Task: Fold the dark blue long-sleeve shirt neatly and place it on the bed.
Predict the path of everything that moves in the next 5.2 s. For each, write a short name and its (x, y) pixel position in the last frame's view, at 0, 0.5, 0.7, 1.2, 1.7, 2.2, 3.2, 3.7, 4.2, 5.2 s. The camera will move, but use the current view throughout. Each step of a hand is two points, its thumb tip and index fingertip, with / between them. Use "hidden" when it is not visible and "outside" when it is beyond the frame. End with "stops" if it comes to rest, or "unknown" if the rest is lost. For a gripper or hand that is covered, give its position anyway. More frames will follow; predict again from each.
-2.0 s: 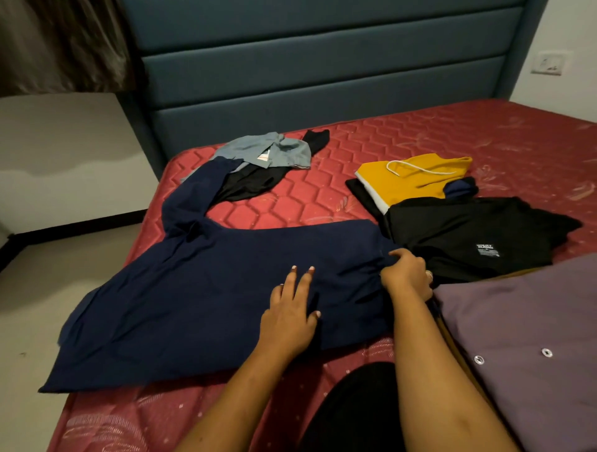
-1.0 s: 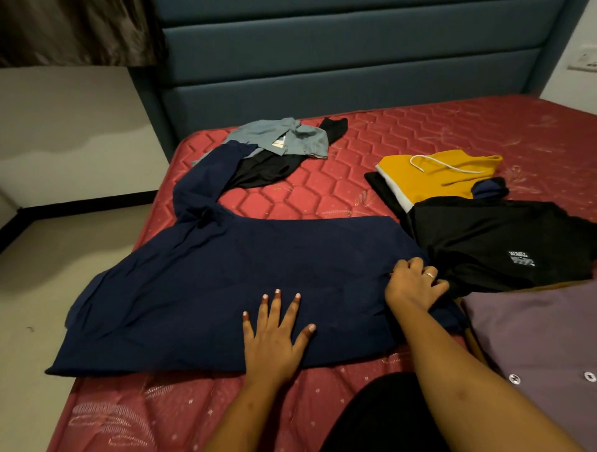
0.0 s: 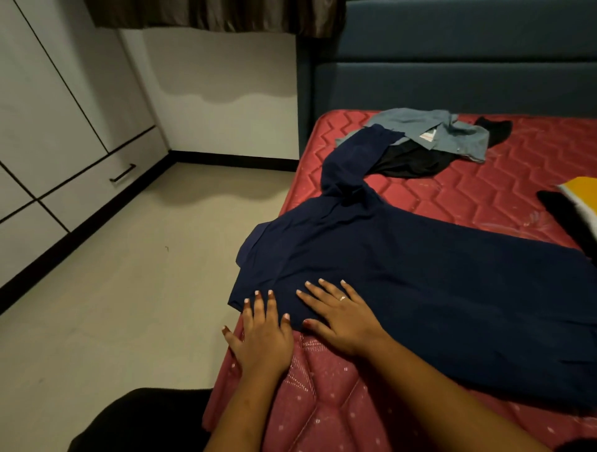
dark blue long-sleeve shirt: (410, 289) (419, 273) (408, 272) (418, 282) (420, 285) (408, 278) (429, 318) (396, 312) (407, 314) (418, 307)
left hand: (284, 311)/(267, 287) (327, 326)/(309, 297) (410, 333)/(398, 304) (447, 345)/(410, 299) (412, 366)/(409, 321) (342, 331)/(371, 300) (252, 326)/(237, 303) (245, 321)/(232, 312) (289, 317)/(281, 279) (427, 243)/(422, 227)
right hand: (305, 317)/(298, 287) (415, 319)/(405, 279) (408, 349)/(392, 312) (536, 339)/(525, 306) (592, 417)/(572, 358) outside/(564, 345) (341, 375)/(317, 337) (273, 357)/(263, 304) (297, 360)/(289, 332) (519, 261)/(514, 245)

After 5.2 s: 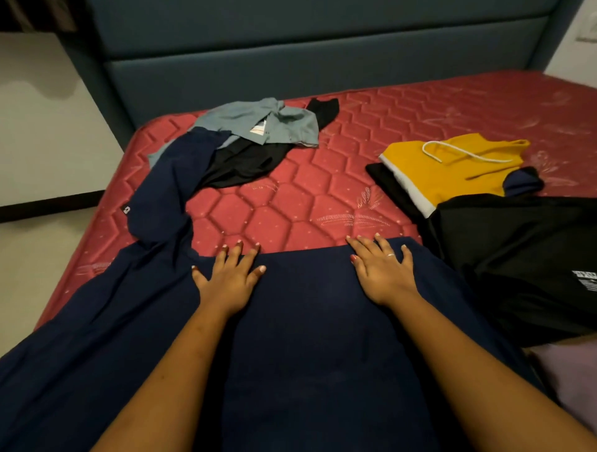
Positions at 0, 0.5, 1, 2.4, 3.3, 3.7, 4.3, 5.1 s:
dark blue long-sleeve shirt: (271, 349) (257, 381) (229, 435) (316, 409) (220, 423) (205, 441) (166, 423) outside
left hand: (263, 265)/(257, 245) (199, 317)/(210, 310) (163, 418)/(172, 388) (325, 305)/(332, 289) (319, 367)/(284, 317) (137, 356)/(123, 323) (134, 398)/(79, 335) outside
right hand: (356, 254)/(350, 235) (441, 311)/(428, 297) (476, 344)/(456, 317) (477, 290)/(475, 267) (435, 314)/(461, 287) (211, 348)/(219, 319) (138, 315)/(120, 267) outside/(54, 387)

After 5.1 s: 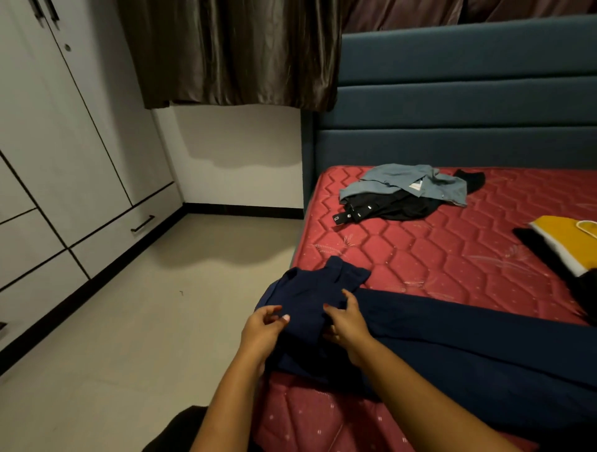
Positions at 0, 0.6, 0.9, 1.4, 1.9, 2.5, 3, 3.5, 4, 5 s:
dark blue long-sleeve shirt: (410, 349) (385, 340) (391, 342) (393, 333) (367, 349) (394, 358) (402, 351) (415, 358) (396, 354) (395, 347)
left hand: (287, 319)/(282, 310) (278, 283)/(261, 277) (258, 334)/(259, 318) (300, 295)/(291, 290) (296, 278)/(298, 265) (400, 320)/(382, 296) (414, 322)/(377, 293) (548, 355)/(509, 314) (509, 360)/(476, 321) (245, 411)/(232, 404)
right hand: (320, 306)/(336, 287) (287, 332)/(264, 330) (280, 350)/(250, 352) (337, 316)/(332, 295) (326, 294)/(324, 280) (377, 324)/(368, 307) (503, 332)/(484, 307) (552, 329)/(564, 312) (570, 336)/(583, 313) (298, 385)/(295, 329)

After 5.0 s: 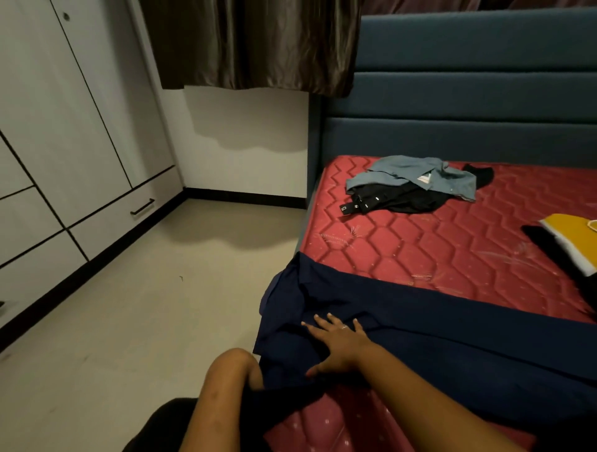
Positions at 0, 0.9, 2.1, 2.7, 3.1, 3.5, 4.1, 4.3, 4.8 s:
dark blue long-sleeve shirt: (406, 340) (451, 363) (428, 349) (413, 347) (417, 345) (414, 347) (431, 352) (428, 350) (421, 337)
left hand: (251, 400)/(238, 391) (416, 330)/(463, 289) (402, 373)/(421, 348) (482, 391)/(490, 357) (465, 376)/(487, 351) (468, 328)/(466, 306) (381, 304)/(364, 283) (336, 293)/(321, 271) (320, 266)/(315, 266)
right hand: (306, 375)/(302, 319) (461, 334)/(434, 305) (570, 344)/outside (588, 348)/(574, 332) outside (481, 322)/(480, 294) (476, 317)/(482, 298) (446, 313)/(447, 287) (347, 315)/(341, 283)

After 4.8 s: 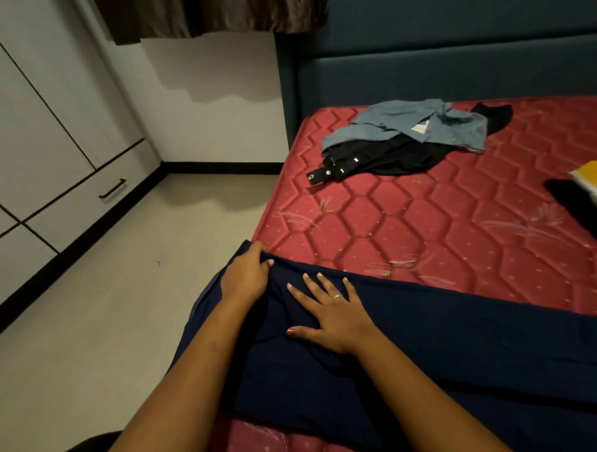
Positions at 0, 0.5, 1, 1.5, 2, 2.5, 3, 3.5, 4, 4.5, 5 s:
dark blue long-sleeve shirt: (392, 349) (378, 344) (393, 351) (410, 378) (417, 375) (412, 366) (406, 363) (401, 369) (386, 357) (337, 361) (320, 351)
left hand: (268, 260)/(262, 259) (317, 279)/(316, 261) (320, 287)/(308, 263) (400, 325)/(376, 291) (419, 329)/(371, 292) outside/(551, 334) (587, 408)/(527, 338) outside/(524, 346) (569, 410)/(512, 345) (376, 299)/(434, 298) (355, 286)/(405, 308)
right hand: (290, 329)/(289, 283) (284, 307)/(279, 274) (298, 329)/(308, 283) (402, 364)/(403, 300) (587, 365)/(584, 318) outside/(589, 316) outside outside outside (446, 347)/(437, 321) (404, 355)/(397, 297)

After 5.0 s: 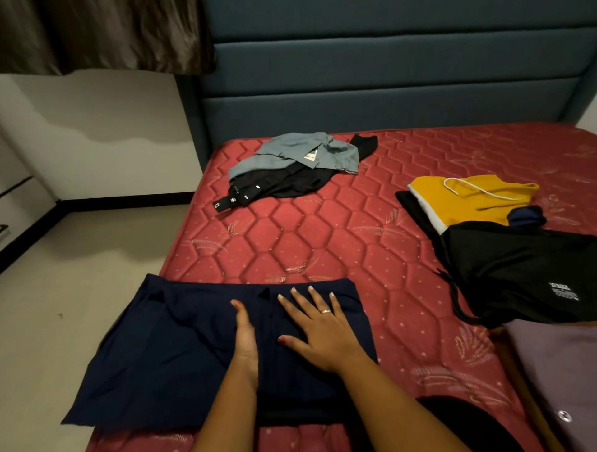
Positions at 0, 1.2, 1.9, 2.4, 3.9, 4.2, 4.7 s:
left hand: (246, 292)/(291, 304) (280, 296)/(277, 312) (291, 330)/(264, 306) (295, 339)/(271, 298) (265, 306)/(251, 291) (298, 322)/(273, 298) (295, 346)/(285, 325)
right hand: (281, 337)/(280, 295) (325, 303)/(328, 281) (289, 323)/(280, 312) (290, 326)/(289, 312) (345, 279)/(352, 273) (353, 285)/(352, 274) (337, 281)/(349, 268)

